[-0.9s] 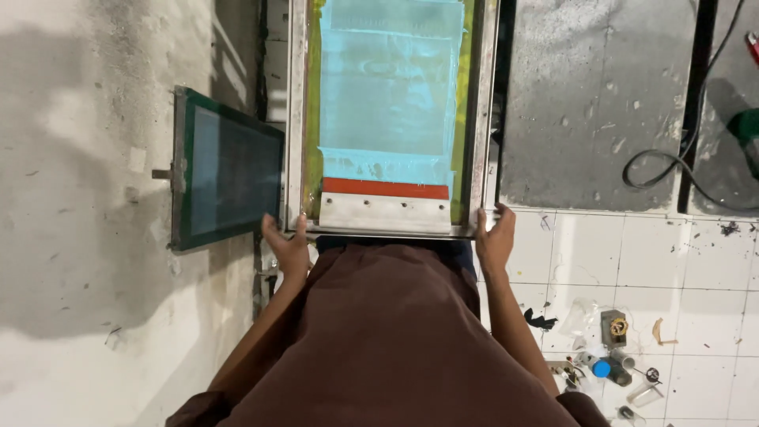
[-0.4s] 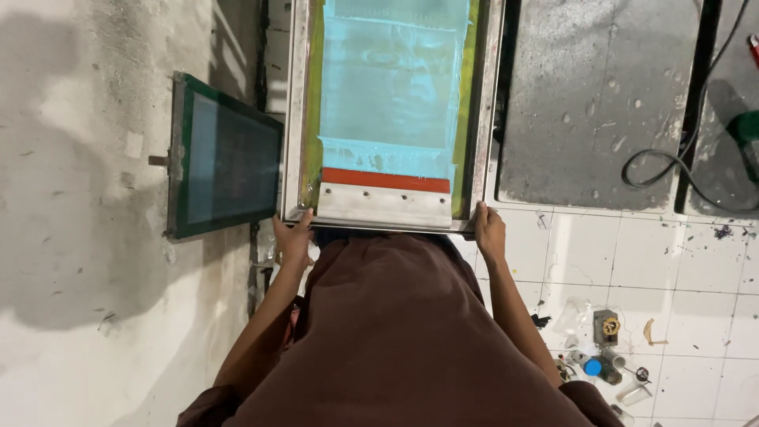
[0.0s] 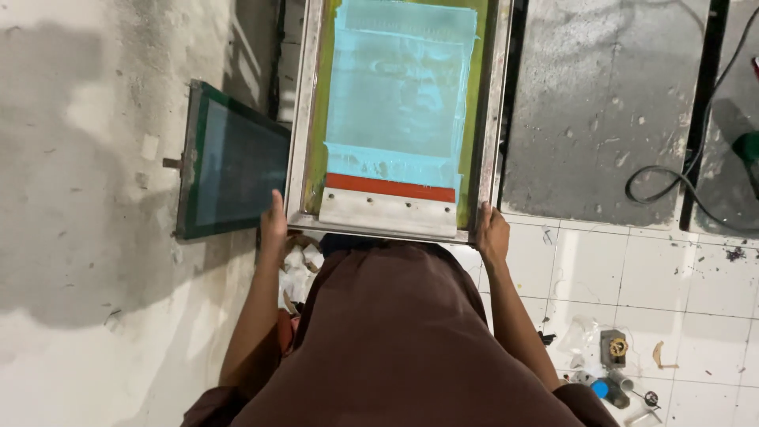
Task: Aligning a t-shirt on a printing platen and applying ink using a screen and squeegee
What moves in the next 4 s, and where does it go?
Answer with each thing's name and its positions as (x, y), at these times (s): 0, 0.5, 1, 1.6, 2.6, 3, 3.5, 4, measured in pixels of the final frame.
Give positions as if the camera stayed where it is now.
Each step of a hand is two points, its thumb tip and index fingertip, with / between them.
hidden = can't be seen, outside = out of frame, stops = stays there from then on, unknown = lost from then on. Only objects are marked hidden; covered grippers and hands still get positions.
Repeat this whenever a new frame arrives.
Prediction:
aluminium printing screen with blue ink and squeegee: (397, 104) (417, 82) outside outside outside hidden hidden hidden
left hand: (282, 187)/(287, 204) (295, 185)/(296, 188) outside outside outside (352, 27)/(331, 2) (391, 128)/(362, 106) (449, 172)/(426, 150)
right hand: (489, 203)/(480, 220) (514, 199)/(503, 214) outside/(540, 16) outside outside (505, 54)/(520, 36) (620, 168)/(637, 153) (743, 189)/outside

